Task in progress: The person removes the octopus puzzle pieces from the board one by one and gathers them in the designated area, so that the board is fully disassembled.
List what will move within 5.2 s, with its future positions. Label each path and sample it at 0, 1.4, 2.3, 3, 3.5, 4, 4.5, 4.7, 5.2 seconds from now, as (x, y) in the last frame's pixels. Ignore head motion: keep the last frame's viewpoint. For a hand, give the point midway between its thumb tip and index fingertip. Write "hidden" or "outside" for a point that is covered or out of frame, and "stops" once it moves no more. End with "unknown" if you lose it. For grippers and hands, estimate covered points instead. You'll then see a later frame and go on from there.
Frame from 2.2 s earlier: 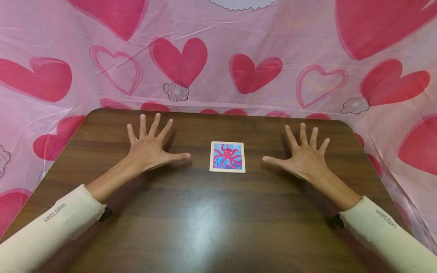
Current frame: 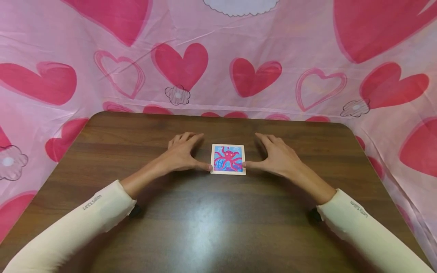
left hand: (207, 151) (212, 158) unknown
right hand: (250, 148) (229, 150) (222, 154) (220, 152) (219, 152) (220, 152) (220, 155) stops

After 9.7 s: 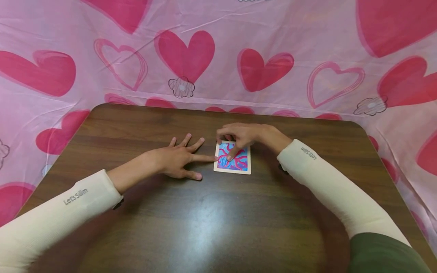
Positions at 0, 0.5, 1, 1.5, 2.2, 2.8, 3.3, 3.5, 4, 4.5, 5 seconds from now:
blue and red corner puzzle piece: (223, 146) (223, 146) (223, 146) (224, 145) (224, 145) (224, 145) (228, 144) (233, 145) (246, 148) (264, 149) (273, 146)
right hand: (223, 152) (222, 152) (224, 152) (223, 152) (224, 152) (222, 149) (226, 144) (231, 143) (246, 145) (263, 147) (272, 144)

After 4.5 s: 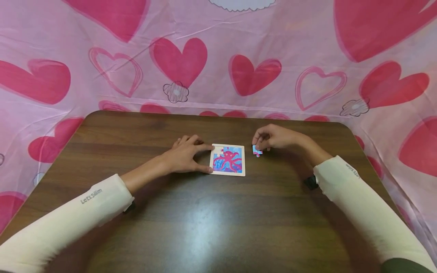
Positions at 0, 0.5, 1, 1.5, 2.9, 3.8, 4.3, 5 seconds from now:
blue and red corner puzzle piece: (257, 150) (266, 147) stops
right hand: (256, 148) (264, 145) (261, 143) (246, 145) (227, 151) stops

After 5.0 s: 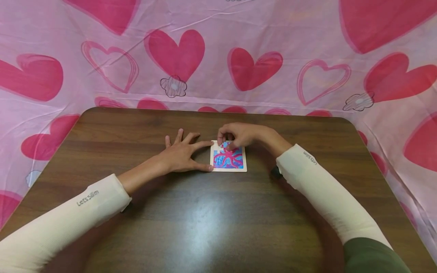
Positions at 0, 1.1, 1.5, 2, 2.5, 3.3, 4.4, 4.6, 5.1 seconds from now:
blue and red edge puzzle piece: (226, 145) (228, 144) (231, 143) (247, 142) (267, 141) (284, 142) hidden hidden (286, 140)
right hand: (224, 148) (226, 143) (230, 141) (246, 138) (266, 138) (282, 139) (257, 143) (248, 146) (239, 150)

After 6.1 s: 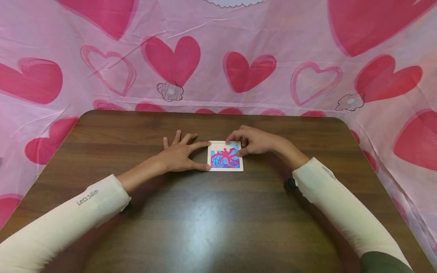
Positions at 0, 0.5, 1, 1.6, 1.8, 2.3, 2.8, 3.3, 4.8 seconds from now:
mostly blue corner puzzle piece: (234, 146) (235, 146) (236, 145) (235, 145) (234, 145) (235, 145) (235, 144) (245, 145) (293, 144)
right hand: (232, 151) (233, 152) (233, 151) (232, 151) (233, 151) (232, 150) (232, 144) (244, 145) (297, 139)

